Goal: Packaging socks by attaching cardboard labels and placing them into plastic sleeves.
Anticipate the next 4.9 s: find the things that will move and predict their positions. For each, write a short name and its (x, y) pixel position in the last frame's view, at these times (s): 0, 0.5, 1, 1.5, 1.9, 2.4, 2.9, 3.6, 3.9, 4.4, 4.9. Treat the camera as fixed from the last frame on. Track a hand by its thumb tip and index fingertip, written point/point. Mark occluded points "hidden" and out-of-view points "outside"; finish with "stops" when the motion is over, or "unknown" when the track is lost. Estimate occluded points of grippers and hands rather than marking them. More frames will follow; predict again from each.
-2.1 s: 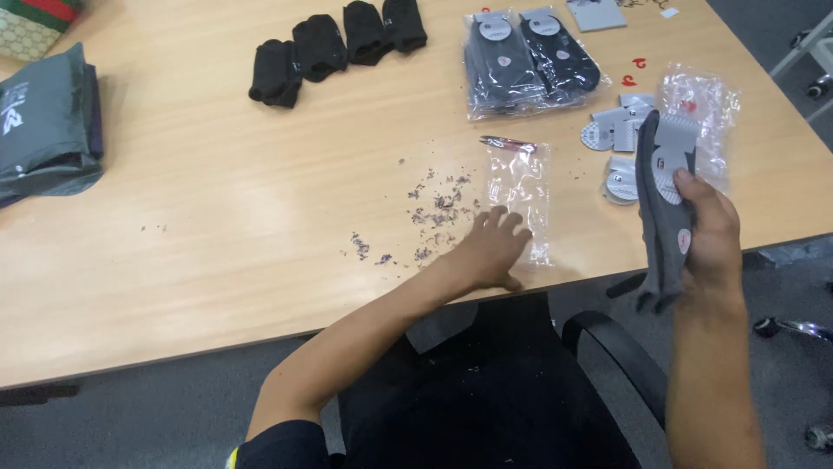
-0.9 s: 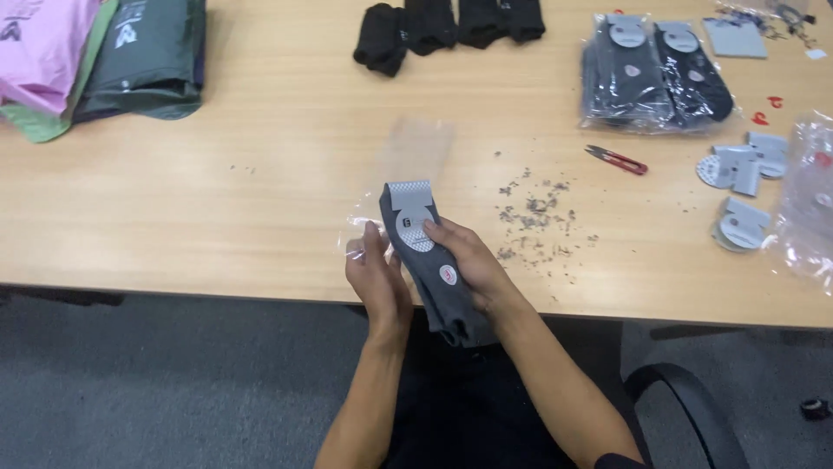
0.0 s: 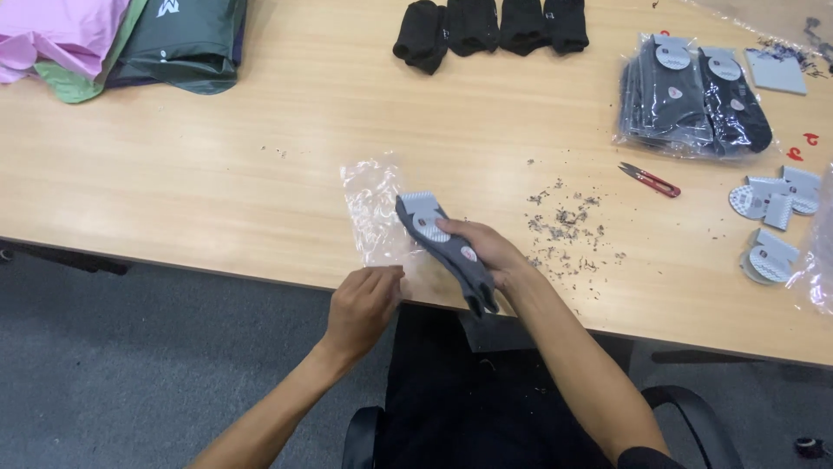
grey socks with cardboard label: (449, 251) (480, 270) (470, 293) (470, 292) (466, 287) (459, 273) (445, 266) (423, 263) (420, 244) (414, 234) (416, 233)
clear plastic sleeve: (377, 218) (367, 207) (380, 209) (375, 205) (373, 222) (402, 201) (410, 213) (385, 203) (386, 197) (388, 217) (395, 224)
left hand: (401, 283)/(402, 279) (408, 252)/(410, 246) (419, 254)/(425, 247) (440, 264)/(436, 240) (446, 261)/(445, 236) (459, 264)/(460, 231) (447, 270)/(442, 232) (403, 225)/(409, 229) (428, 231)/(421, 226) (424, 228)/(417, 220) (436, 232)/(436, 230)
right hand: (435, 223)/(437, 239) (462, 236)/(461, 248) (453, 265)/(456, 278) (444, 259)/(444, 272) (447, 251)/(444, 263) (450, 251)/(446, 252) (441, 246)/(440, 239) (426, 282)/(432, 230) (431, 256)/(452, 217) (433, 245)/(455, 217) (431, 246)/(456, 213)

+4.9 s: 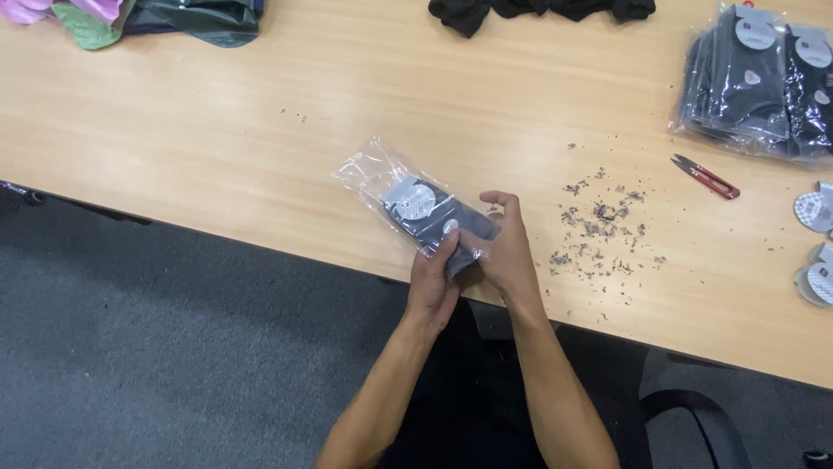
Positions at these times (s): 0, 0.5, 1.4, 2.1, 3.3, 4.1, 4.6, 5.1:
grey socks with cardboard label: (439, 221) (434, 224) (421, 236) (417, 215) (419, 219) (406, 207) (428, 194) (444, 192)
clear plastic sleeve: (416, 208) (415, 209) (400, 207) (395, 192) (399, 203) (394, 202) (422, 190) (439, 186)
left hand: (460, 224)/(460, 222) (436, 227)/(442, 221) (417, 228)/(411, 183) (402, 211)/(416, 179) (431, 224)/(438, 212) (385, 200)/(395, 184) (367, 184)/(418, 170) (385, 191)/(442, 173)
right hand: (453, 237)/(483, 201) (439, 239)/(441, 236) (441, 254)/(448, 242) (448, 244)/(454, 231) (426, 229)/(441, 225) (439, 190)/(444, 179) (434, 166)/(438, 153) (437, 151)/(453, 161)

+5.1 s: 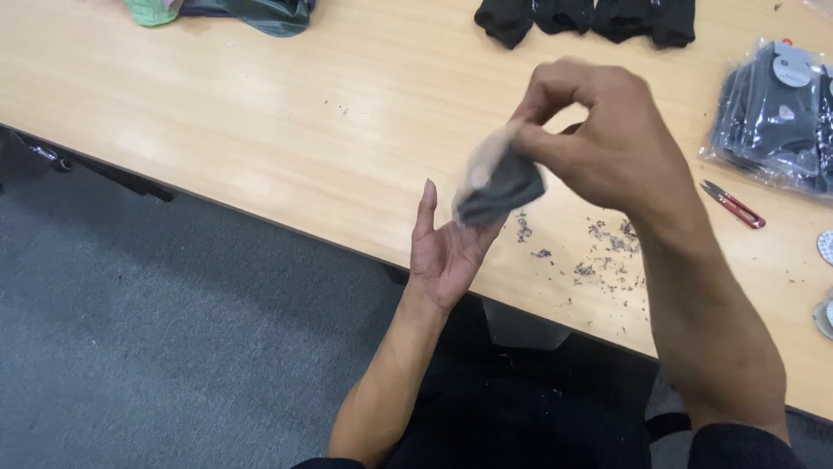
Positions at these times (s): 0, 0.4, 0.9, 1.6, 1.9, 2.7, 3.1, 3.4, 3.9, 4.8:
grey socks with cardboard label: (500, 182) (513, 174) (514, 176) (511, 174) (506, 180) (530, 191) (550, 212) (594, 244) (611, 272) (624, 277)
clear plastic sleeve: (496, 176) (508, 174) (514, 171) (520, 179) (520, 186) (563, 176) (560, 254) (594, 292) (607, 320) (615, 302)
left hand: (428, 181)/(483, 170) (430, 177)/(493, 170) (449, 176)/(491, 173) (532, 196)/(514, 161) (492, 183)/(499, 164) (465, 186)/(496, 179) (536, 205)/(552, 200) (600, 247)/(599, 235) (606, 257)/(614, 264) (622, 259)/(619, 264)
right hand: (498, 143)/(513, 153) (528, 112)/(538, 116) (566, 142)/(584, 141) (566, 225)/(563, 208) (546, 213)/(553, 215) (589, 176)/(584, 204) (633, 312)/(608, 291) (630, 333)/(607, 351) (755, 362)/(711, 362) outside

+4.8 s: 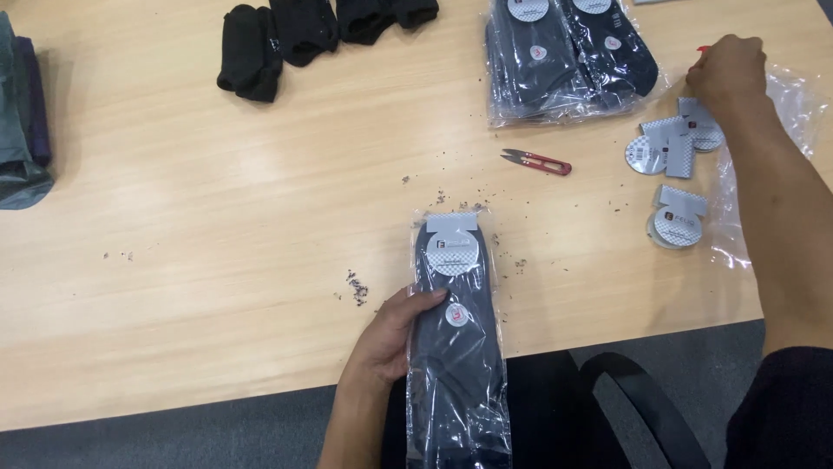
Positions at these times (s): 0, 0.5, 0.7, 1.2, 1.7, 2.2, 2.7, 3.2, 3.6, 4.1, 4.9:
grey socks with cardboard label: (456, 307) (439, 349) (416, 373) (360, 407) (337, 424) (339, 414) (338, 438) (313, 288) (273, 285) (273, 284) (276, 306)
clear plastic sleeve: (457, 339) (435, 374) (412, 395) (356, 427) (330, 446) (337, 445) (334, 462) (325, 320) (287, 311) (290, 308) (283, 318)
small red plastic hook: (703, 50) (617, 139) (480, 251) (365, 290) (349, 304) (337, 298) (362, 296) (299, 174) (244, 225) (228, 230) (233, 243)
left hand: (444, 293)/(449, 293) (430, 335)/(440, 318) (406, 358)/(424, 331) (348, 394)/(373, 366) (338, 398)/(365, 372) (344, 386)/(360, 379) (339, 405)/(347, 404) (308, 379)/(329, 329) (299, 356)/(301, 339) (307, 353)/(313, 326) (284, 394)/(301, 387)
right hand: (694, 70)/(708, 68) (618, 141)/(621, 130) (485, 249)/(475, 235) (350, 298)/(344, 287) (335, 315)/(329, 302) (320, 307)/(324, 294) (340, 310)/(348, 292) (288, 180)/(289, 185) (288, 182)/(290, 167) (333, 321)/(345, 336) (346, 359)/(349, 352)

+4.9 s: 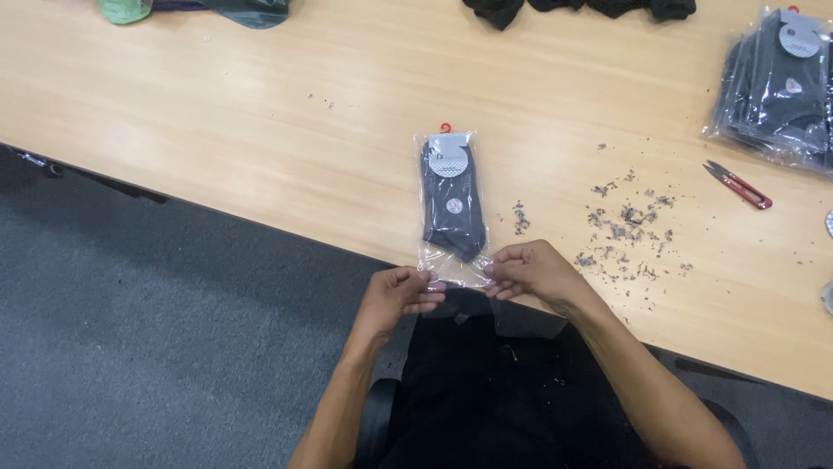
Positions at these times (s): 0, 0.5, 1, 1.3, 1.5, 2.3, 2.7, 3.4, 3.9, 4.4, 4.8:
grey socks with cardboard label: (452, 199) (454, 195) (461, 217) (466, 250) (469, 268) (470, 310) (497, 317) outside (801, 68) (802, 65) (808, 63)
clear plastic sleeve: (452, 212) (455, 206) (461, 220) (466, 253) (468, 274) (469, 313) (496, 318) outside (799, 71) (801, 68) (806, 66)
small red plastic hook: (445, 128) (443, 134) (458, 147) (463, 171) (462, 188) (475, 223) (509, 217) outside outside outside outside
left hand: (431, 274)/(437, 278) (427, 267)/(434, 262) (432, 275)/(430, 279) (431, 296)/(410, 287) (439, 320)/(416, 304) (453, 352)/(451, 331) (477, 359)/(465, 333) (578, 246)/(569, 219) (453, 245)/(452, 232) (460, 245)/(462, 230) (467, 245)/(466, 229)
right hand: (489, 273)/(485, 271) (500, 259)/(494, 261) (488, 273)/(502, 287) (492, 310)/(508, 319) (494, 335)/(513, 323) (490, 347)/(508, 317) (518, 355)/(529, 309) outside (827, 85)/outside (819, 83)/outside (783, 80)/(798, 58)

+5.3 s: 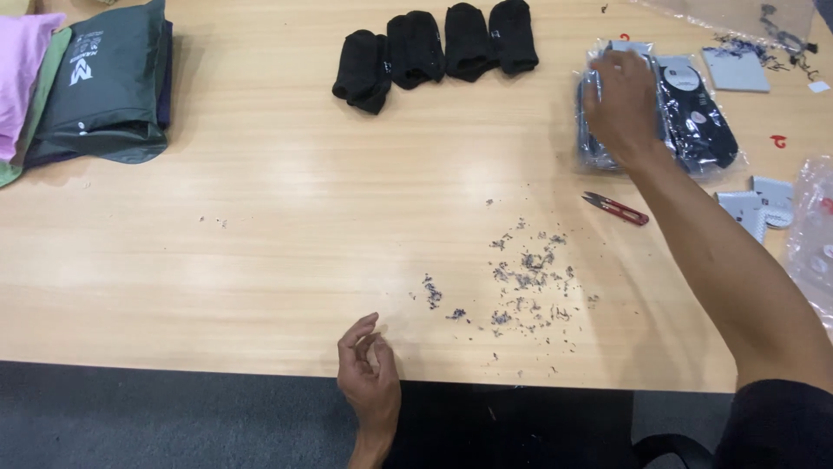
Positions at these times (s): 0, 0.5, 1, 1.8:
folded black socks: (513, 36) (511, 31) (509, 74) (508, 102)
right hand: (592, 86)/(590, 64) (509, 78)/(515, 60) (517, 116)/(514, 106) (525, 162)/(532, 131)

